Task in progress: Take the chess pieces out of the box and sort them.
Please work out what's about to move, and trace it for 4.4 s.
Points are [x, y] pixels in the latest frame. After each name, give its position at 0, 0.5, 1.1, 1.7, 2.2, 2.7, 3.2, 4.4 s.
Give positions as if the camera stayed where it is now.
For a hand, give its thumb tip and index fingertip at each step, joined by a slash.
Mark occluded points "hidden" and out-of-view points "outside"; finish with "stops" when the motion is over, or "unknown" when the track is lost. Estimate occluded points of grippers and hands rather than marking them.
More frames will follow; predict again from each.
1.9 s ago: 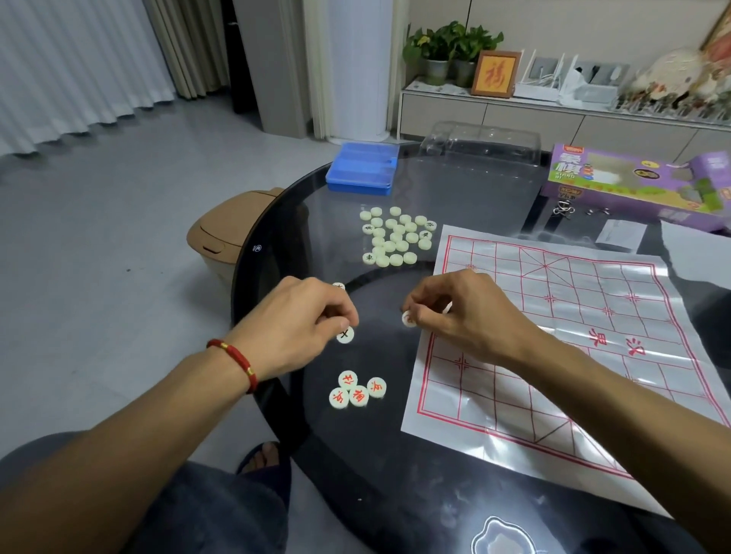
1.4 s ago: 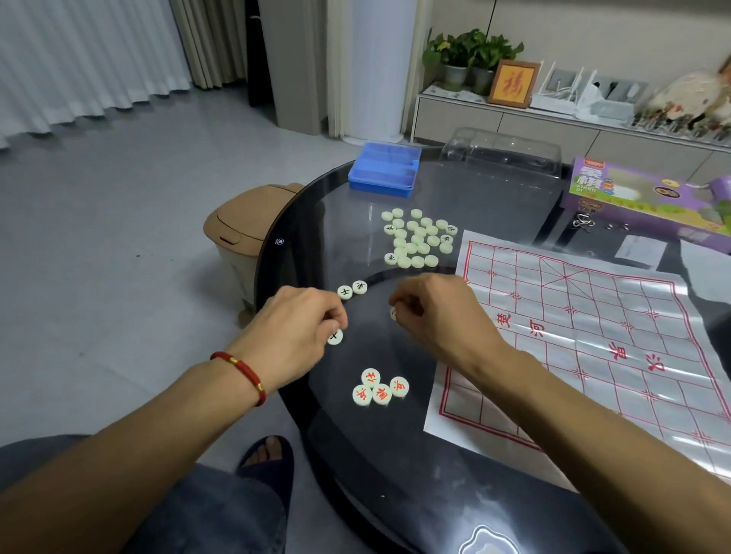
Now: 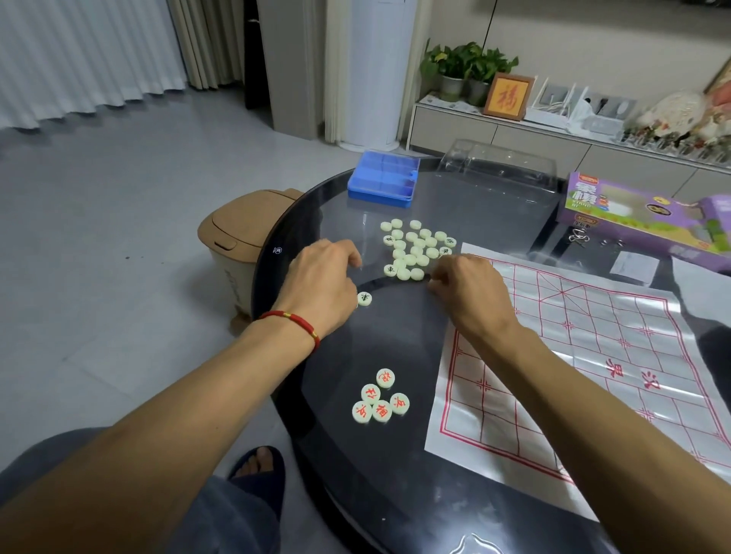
round chess piece with red character: hidden [397, 297] [354, 380] [359, 388] stops
round chess piece with black character: hidden hidden hidden [376, 303] [328, 309] [336, 306] hidden [336, 309]
round chess piece with red character: hidden hidden hidden hidden hidden [415, 299] [407, 377] [407, 386]
round chess piece with black character: hidden hidden hidden hidden hidden [405, 281] [405, 281] [317, 313]
left hand: [340, 273]/[356, 258] [393, 293]/[391, 286] [363, 372]/[359, 370] [383, 311]/[377, 301] [332, 307]/[329, 306] [339, 301]/[334, 300] [345, 296]/[348, 291] [312, 305]/[315, 310]
right hand: [439, 284]/[444, 288] [406, 283]/[399, 296] [418, 282]/[422, 283] [388, 299]/[382, 315] [403, 282]/[415, 291] [423, 287]/[417, 301] [401, 364]/[405, 366] [400, 274]/[397, 270]

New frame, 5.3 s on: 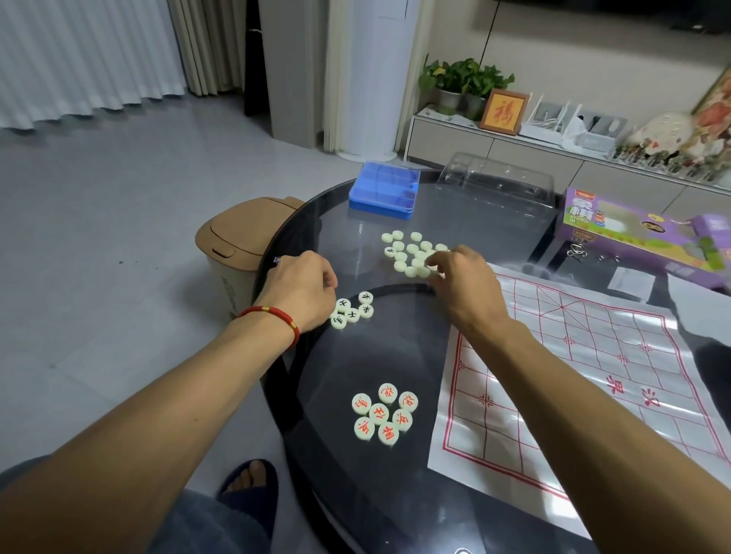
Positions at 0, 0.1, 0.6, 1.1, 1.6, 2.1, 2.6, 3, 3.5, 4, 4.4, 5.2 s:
round chess piece with black character: hidden hidden [408, 303] [347, 273] [352, 293] [351, 300] stops
round chess piece with black character: hidden hidden hidden hidden hidden hidden [383, 281] [324, 284] [332, 293] hidden hidden hidden
round chess piece with red character: hidden hidden hidden hidden hidden hidden hidden hidden hidden [389, 299] [402, 357] [408, 383]
left hand: [321, 283]/[336, 283] [324, 281]/[340, 280] [358, 282]/[372, 278] [342, 263]/[350, 261] [344, 279]/[355, 287] [347, 269]/[361, 273] [379, 273]/[379, 269] [322, 273]/[328, 279] [318, 278]/[328, 290] [351, 266]/[362, 261] [362, 284]/[382, 273] [347, 265]/[369, 252]
right hand: [442, 280]/[440, 279] [437, 280]/[438, 288] [414, 292]/[409, 302] [422, 280]/[416, 286] [413, 278]/[419, 284] [419, 289]/[427, 294] [394, 274]/[388, 290] [471, 283]/[458, 282] [424, 292]/[427, 293] [397, 285]/[393, 293] [403, 344]/[395, 345] [399, 280]/[411, 281]

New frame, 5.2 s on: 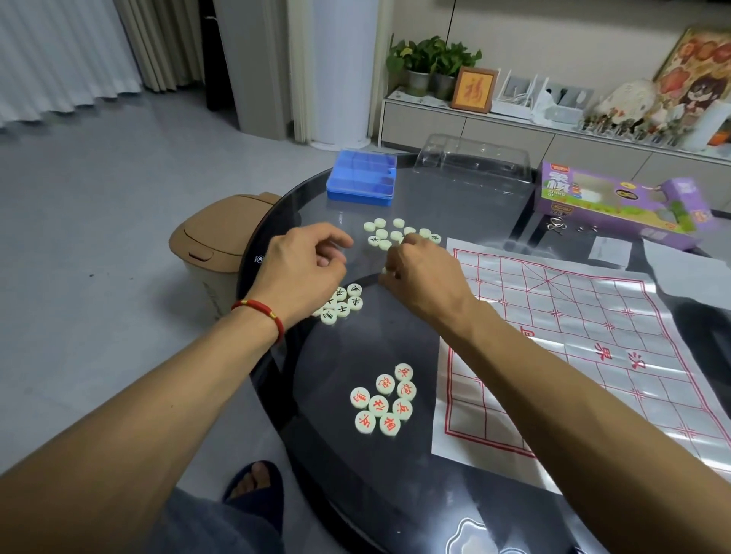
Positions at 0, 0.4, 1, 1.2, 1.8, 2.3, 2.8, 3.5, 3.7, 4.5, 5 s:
round chess piece with red character: hidden [381, 284] [395, 329] [391, 356] [385, 366] stops
round chess piece with black character: hidden hidden hidden hidden hidden [387, 280] [323, 269] [338, 281] [337, 281] hidden hidden
round chess piece with black character: hidden hidden hidden hidden hidden hidden [431, 249] [415, 273] [388, 278] [365, 285] [365, 285]
left hand: [332, 258]/[353, 244] [362, 275]/[374, 259] [361, 289]/[371, 279] [357, 283]/[371, 274] [347, 270]/[360, 255] [379, 273]/[378, 263] [315, 260]/[321, 261] [327, 272]/[337, 279] [326, 270]/[338, 278] [343, 263]/[358, 257] [340, 264]/[353, 274]
right hand: [386, 269]/[398, 269] [390, 275]/[386, 286] [394, 323]/[398, 326] [390, 350]/[390, 350] [416, 263]/[425, 269] [396, 270]/[392, 274] [438, 255]/[431, 255] [421, 271]/[423, 272] [393, 278]/[389, 276] [414, 255]/[424, 255] [405, 255]/[408, 258]

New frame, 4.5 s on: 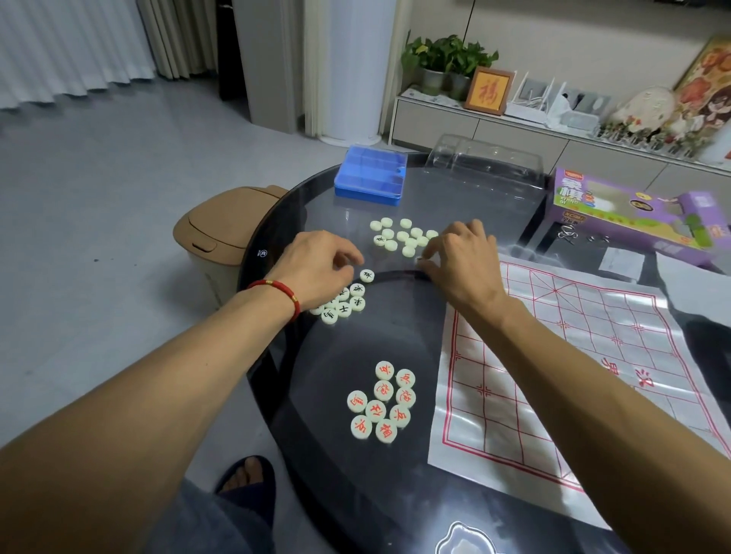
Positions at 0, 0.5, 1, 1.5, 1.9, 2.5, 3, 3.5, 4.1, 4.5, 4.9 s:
round chess piece with black character: hidden hidden [403, 268] [361, 258] [371, 275] [367, 276] stops
round chess piece with black character: hidden hidden hidden hidden hidden [400, 269] [396, 296] [376, 303] stops
round chess piece with black character: hidden hidden hidden hidden hidden hidden [380, 241] [388, 261] [397, 282] [407, 331] [394, 331]
left hand: [347, 262]/[363, 257] [343, 263]/[357, 274] [357, 252]/[370, 254] [357, 250]/[363, 249] [368, 260]/[370, 263] [376, 255]/[386, 255] [333, 259]/[352, 258] [333, 247]/[350, 247] [343, 256]/[361, 250] [371, 294]/[393, 277] [348, 292]/[374, 275]
right hand: [420, 257]/[430, 257] [411, 256]/[413, 260] [414, 262]/[410, 275] [421, 249]/[416, 258] [392, 248]/[398, 243] [411, 265]/[407, 268] [405, 288]/[400, 294] [399, 254]/[392, 255] [412, 285]/[401, 288] [414, 342]/[402, 328] [405, 336]/[388, 322]

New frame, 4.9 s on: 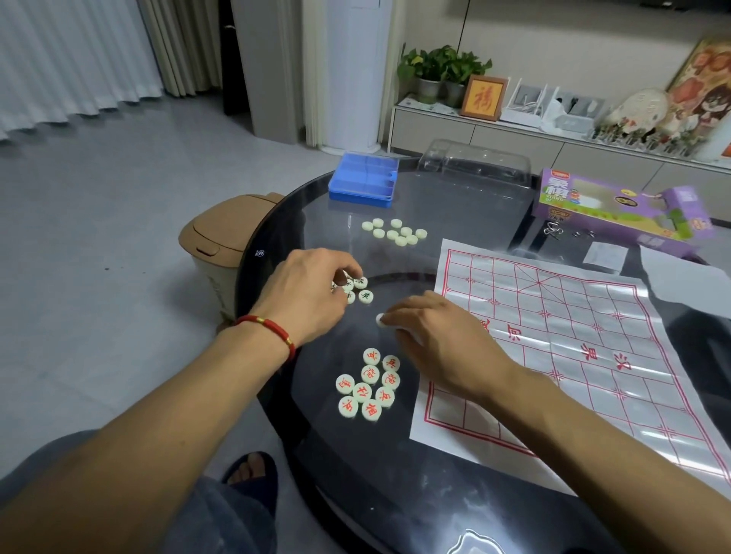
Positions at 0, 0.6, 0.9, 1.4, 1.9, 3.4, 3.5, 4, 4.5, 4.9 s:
round chess piece with black character: [382, 320] [355, 306] stops
round chess piece with red character: hidden hidden hidden [382, 270] [342, 349] [353, 360] stops
round chess piece with red character: hidden hidden hidden hidden hidden [379, 296] [385, 306] [385, 349] stops
round chess piece with red character: hidden hidden hidden hidden hidden [417, 232] [417, 232] [417, 232] [412, 244] [409, 253]
left hand: [337, 284]/[361, 268] [325, 250]/[345, 237] [331, 246]/[348, 233] [358, 259]/[372, 247] [346, 340]/[348, 341] [378, 287]/[374, 281] [368, 293]/[375, 283] [348, 323]/[369, 328] [352, 295]/[368, 293] [348, 273]/[365, 268]
right hand: [391, 325]/[376, 312] [409, 259]/[399, 256] [406, 248]/[409, 253] [387, 269]/[388, 270] [427, 277]/[417, 275] [385, 282]/[380, 293] [387, 296]/[388, 306] [372, 313]/[393, 319] [422, 238]/[432, 243] [416, 246]/[415, 256]

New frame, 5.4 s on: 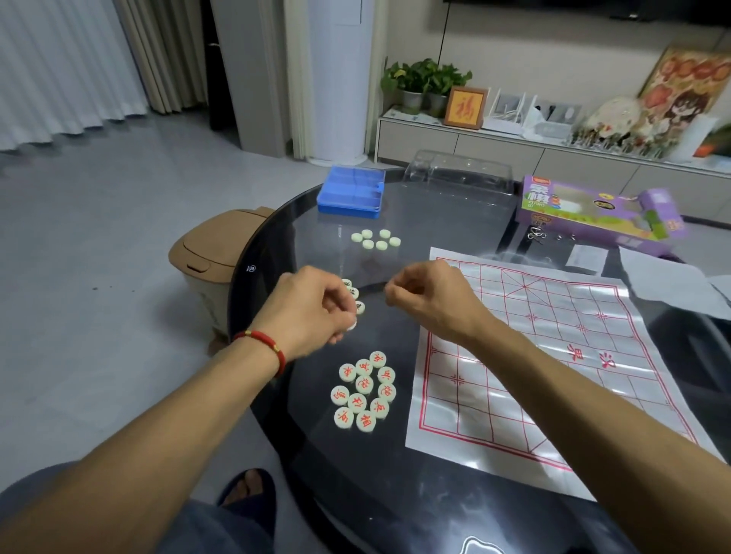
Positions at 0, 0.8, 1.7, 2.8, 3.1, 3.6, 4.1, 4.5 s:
round chess piece with red character: [352, 324] [328, 381] [334, 384] stops
round chess piece with black character: [382, 246] hidden [378, 292] [360, 296] stops
round chess piece with red character: [394, 241] [394, 241] [394, 241] [378, 268] [355, 284] [391, 350] [393, 356] [393, 356]
left hand: [350, 317]/[353, 316] [336, 358]/[333, 362] [319, 297]/[329, 280] [317, 276]/[330, 264] [353, 276]/[351, 269] [334, 292]/[351, 285] [331, 277]/[343, 266] [328, 270]/[338, 260]
right hand: [388, 288]/[388, 297] [388, 264]/[399, 266] [387, 284]/[384, 289] [388, 260]/[389, 274] [361, 275]/[360, 287] [388, 345]/[392, 339] [397, 244]/[390, 233] [400, 256]/[399, 260]

